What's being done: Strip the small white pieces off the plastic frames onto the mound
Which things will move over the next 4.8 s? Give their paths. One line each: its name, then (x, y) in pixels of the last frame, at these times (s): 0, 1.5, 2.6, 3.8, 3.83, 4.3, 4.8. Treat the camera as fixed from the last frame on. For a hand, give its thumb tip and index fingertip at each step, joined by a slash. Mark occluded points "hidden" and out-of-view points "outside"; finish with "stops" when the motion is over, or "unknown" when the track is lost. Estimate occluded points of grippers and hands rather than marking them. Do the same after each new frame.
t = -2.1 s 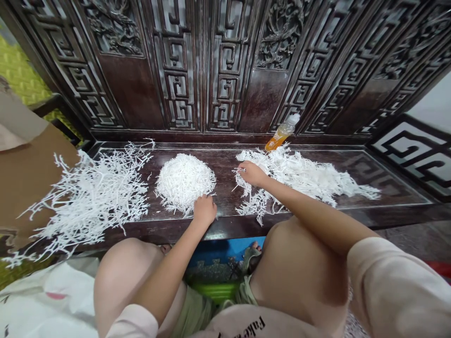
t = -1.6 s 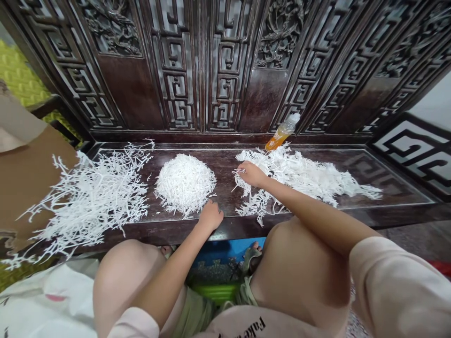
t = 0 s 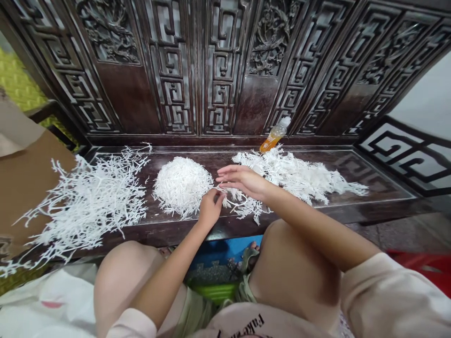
white branched plastic frame: (229, 193) (228, 184) (224, 182) (233, 186) (228, 186) (225, 185) (223, 185)
left hand: (224, 194)/(224, 195) (210, 181)/(219, 179) (218, 193)/(217, 193) (199, 179)/(201, 187) (197, 180)/(198, 186) (214, 189)/(213, 187) (220, 193)/(215, 194)
right hand: (224, 177)/(219, 172) (233, 175)/(233, 182) (234, 168)/(232, 176) (235, 171)/(235, 179) (234, 171)/(234, 179) (228, 173)/(228, 183) (226, 176)/(227, 185)

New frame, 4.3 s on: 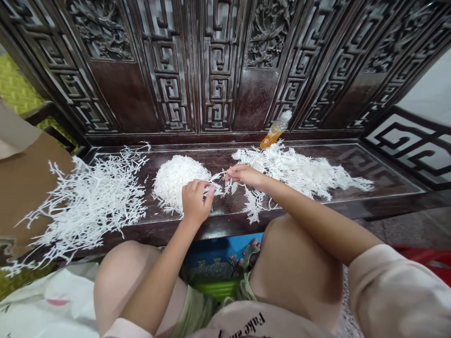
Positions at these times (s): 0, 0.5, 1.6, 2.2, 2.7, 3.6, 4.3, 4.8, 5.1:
white branched plastic frame: (223, 183) (221, 184) (219, 184) (221, 185) (220, 190) (221, 194) (227, 180) (255, 154) (237, 163)
left hand: (212, 187)/(211, 186) (218, 192)/(213, 192) (210, 190)/(210, 198) (204, 189)/(209, 190) (202, 183)/(204, 191) (201, 185)/(200, 186) (217, 189)/(216, 200) (203, 191)/(206, 198) (195, 185)/(193, 185)
right hand: (226, 171)/(226, 181) (224, 174)/(225, 183) (220, 174)/(223, 184) (220, 176)/(223, 186) (217, 183)/(220, 193) (215, 189)/(219, 199) (238, 161)/(239, 166) (262, 154)/(262, 155) (248, 162)/(250, 169)

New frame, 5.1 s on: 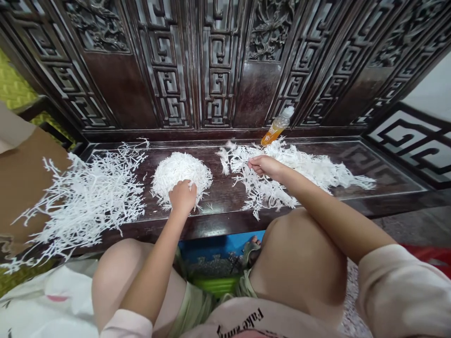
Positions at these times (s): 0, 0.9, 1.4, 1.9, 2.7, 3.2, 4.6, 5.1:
white branched plastic frame: (237, 161) (227, 183) (225, 181) (227, 182) (234, 182) (216, 192) (221, 196) (224, 196)
left hand: (194, 183)/(192, 183) (217, 189)/(210, 190) (223, 196)/(215, 193) (219, 194)/(217, 199) (227, 201)/(225, 212) (207, 183)/(210, 194) (208, 184)/(212, 186) (210, 188)/(211, 193)
right hand: (248, 160)/(250, 167) (231, 172)/(237, 181) (227, 174)/(234, 183) (228, 172)/(235, 181) (234, 161)/(239, 167) (216, 176)/(211, 180) (214, 186)/(214, 181) (215, 188)/(219, 188)

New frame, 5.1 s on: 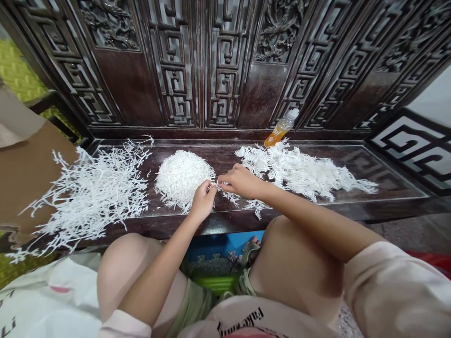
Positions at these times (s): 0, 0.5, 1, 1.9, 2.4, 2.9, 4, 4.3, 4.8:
white branched plastic frame: (228, 194) (229, 194) (239, 178) (230, 187) (233, 193) (230, 185) (232, 191) (247, 178) (228, 190)
left hand: (215, 186)/(216, 190) (214, 184)/(217, 186) (210, 183)/(211, 185) (220, 188)/(222, 192) (216, 193)/(215, 201) (214, 192)/(220, 189) (216, 197)/(213, 203) (199, 183)/(204, 186) (189, 178)/(192, 174)
right hand: (220, 186)/(224, 186) (219, 185)/(220, 184) (240, 174)/(242, 176) (223, 185)/(227, 187) (234, 177)/(232, 179) (228, 182)/(230, 184) (233, 173)/(232, 176) (239, 167)/(240, 169) (226, 185)/(213, 177)

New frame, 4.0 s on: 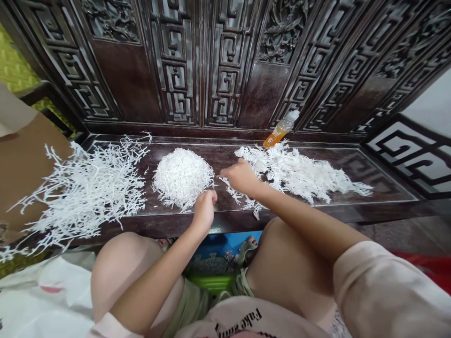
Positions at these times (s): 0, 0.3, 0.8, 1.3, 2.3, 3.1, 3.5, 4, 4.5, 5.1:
white branched plastic frame: (232, 191) (247, 178) (228, 190) (224, 192) (228, 194) (232, 185) (229, 190) (229, 194) (241, 174) (228, 191)
left hand: (216, 197)/(213, 203) (199, 182)/(203, 185) (188, 177)/(192, 173) (218, 184)/(218, 189) (216, 186)/(216, 194) (195, 178)/(192, 173) (218, 182)/(219, 186) (217, 186)/(216, 192) (201, 187)/(202, 194) (217, 182)/(219, 187)
right hand: (233, 173)/(232, 176) (240, 167)/(241, 169) (227, 185)/(213, 176) (220, 189)/(211, 177) (219, 189)/(224, 192) (226, 177)/(228, 180) (218, 179)/(219, 183) (216, 187)/(220, 190) (235, 165)/(239, 169) (220, 181)/(222, 184)

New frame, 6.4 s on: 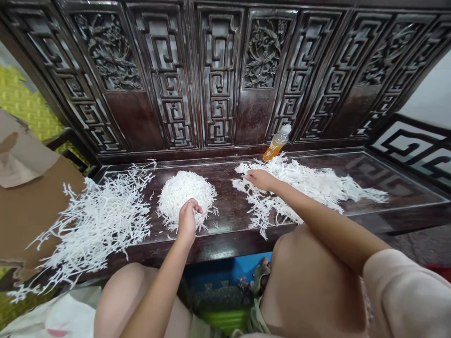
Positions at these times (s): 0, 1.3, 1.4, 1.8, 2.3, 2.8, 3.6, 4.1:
white branched plastic frame: (244, 184) (229, 213) (229, 214) (231, 211) (230, 213) (228, 204) (223, 206) (230, 207)
left hand: (197, 204)/(198, 210) (222, 208)/(225, 212) (222, 209)/(225, 213) (227, 210)/(229, 216) (222, 211)/(222, 216) (217, 212)/(217, 219) (206, 200)/(207, 192) (225, 209)/(223, 199)
right hand: (241, 181)/(247, 186) (219, 204)/(219, 206) (217, 206)/(219, 207) (217, 207)/(222, 208) (217, 208)/(224, 209) (227, 195)/(236, 195) (220, 199)/(218, 195) (223, 198)/(220, 194)

